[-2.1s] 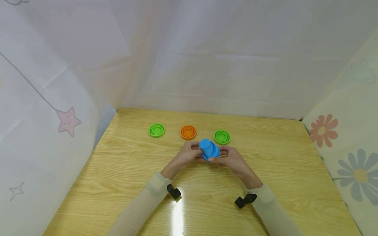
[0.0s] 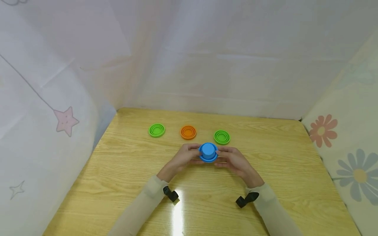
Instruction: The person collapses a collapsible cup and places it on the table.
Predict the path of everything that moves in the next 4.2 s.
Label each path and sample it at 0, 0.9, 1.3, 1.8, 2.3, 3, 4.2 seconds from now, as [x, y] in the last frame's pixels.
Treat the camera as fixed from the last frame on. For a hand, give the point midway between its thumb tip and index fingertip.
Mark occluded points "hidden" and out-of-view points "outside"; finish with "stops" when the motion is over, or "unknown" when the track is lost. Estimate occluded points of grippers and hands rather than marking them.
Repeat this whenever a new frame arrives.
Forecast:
blue collapsible cup: [208, 152] [208, 154] [208, 156] [209, 158] [210, 159] [210, 158] [208, 157]

